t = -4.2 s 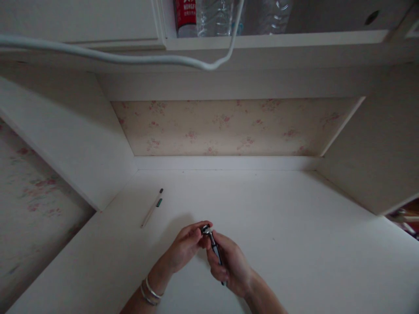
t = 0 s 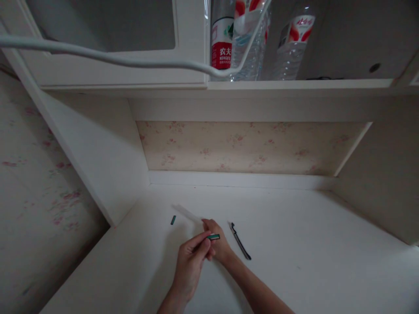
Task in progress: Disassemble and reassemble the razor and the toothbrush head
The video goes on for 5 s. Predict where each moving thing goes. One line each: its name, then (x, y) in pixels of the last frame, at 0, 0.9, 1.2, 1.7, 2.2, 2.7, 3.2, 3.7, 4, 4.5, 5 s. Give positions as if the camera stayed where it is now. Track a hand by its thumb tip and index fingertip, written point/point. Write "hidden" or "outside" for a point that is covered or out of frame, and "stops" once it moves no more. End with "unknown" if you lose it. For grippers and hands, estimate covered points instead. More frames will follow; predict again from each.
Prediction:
green razor cartridge: (213, 237) (223, 238) (222, 237) (220, 235) stops
white toothbrush with dark bristles: (196, 219) (231, 239) (246, 248) (248, 252) (239, 257) (238, 258) (236, 259) (239, 256) (235, 259) (238, 258) (237, 256)
left hand: (209, 241)/(211, 233) (219, 243)/(219, 236) (218, 242)/(218, 236) (217, 240)/(217, 234) stops

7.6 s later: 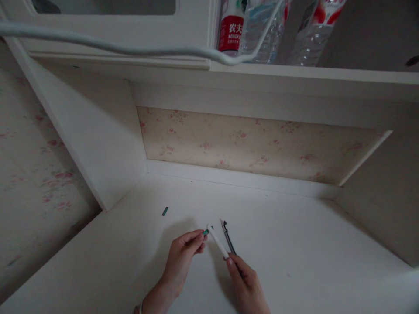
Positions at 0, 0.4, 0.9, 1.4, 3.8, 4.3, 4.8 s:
white toothbrush with dark bristles: (225, 254) (220, 259) (222, 257) (224, 255) hidden hidden (232, 248)

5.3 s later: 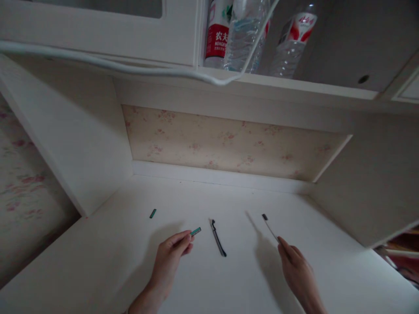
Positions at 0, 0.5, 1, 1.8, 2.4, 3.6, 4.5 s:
green razor cartridge: (196, 231) (198, 235) (198, 236) (206, 250) (213, 260) (296, 240) (297, 242)
white toothbrush with dark bristles: (278, 239) (284, 244) (285, 244) (287, 249) stops
left hand: (190, 235)/(191, 232) (193, 237)/(194, 234) (194, 238)/(195, 235) (204, 250)/(206, 247) (209, 256)/(213, 256) (207, 260)/(210, 259) (153, 219)/(159, 209)
right hand: (279, 246)/(275, 239) (286, 250)/(284, 245) (288, 249)/(285, 245) (221, 262)/(215, 246) (224, 265)/(216, 259) (295, 239)/(297, 236) (220, 241)/(220, 233)

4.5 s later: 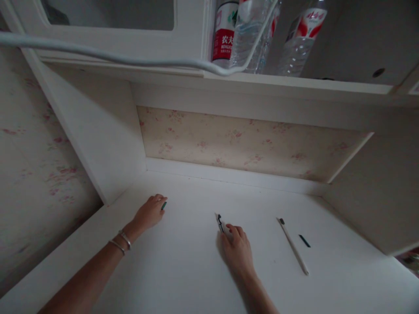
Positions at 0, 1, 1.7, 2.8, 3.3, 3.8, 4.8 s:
black and silver razor handle: (225, 230) (225, 231) (228, 229) (220, 247) (218, 253) stops
green razor cartridge: (164, 206) (166, 204) (204, 226) (205, 222) (210, 228) (213, 231) (213, 232)
left hand: (164, 210)/(170, 201) (169, 209)/(170, 205) (208, 232)/(204, 222) (200, 227)/(207, 222) (203, 230)/(212, 227) (207, 233)/(216, 232) (208, 233)/(216, 231)
right hand: (226, 234)/(226, 226) (224, 233)/(224, 229) (231, 231)/(227, 226) (221, 241)/(214, 243) (216, 240)/(212, 254) unknown

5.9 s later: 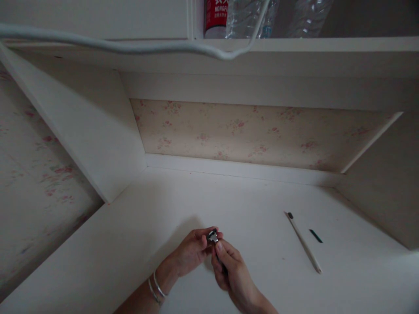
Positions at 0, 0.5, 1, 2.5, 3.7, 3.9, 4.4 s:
black and silver razor handle: (221, 258) (220, 258) (219, 261) (221, 262) (219, 250) stops
green razor cartridge: (212, 234) (210, 236) (209, 238) (213, 236) (217, 225) (220, 224) (222, 223)
left hand: (206, 239)/(216, 229) (205, 242)/(215, 232) (206, 245)/(212, 235) (210, 241)/(213, 233) (212, 228)/(214, 226) (212, 228)/(215, 228) (217, 235)/(221, 240)
right hand: (218, 240)/(217, 258) (216, 242)/(216, 261) (216, 243)/(215, 262) (219, 242)/(213, 260) (216, 238)/(210, 233) (218, 236)/(213, 230) (219, 236)/(214, 231)

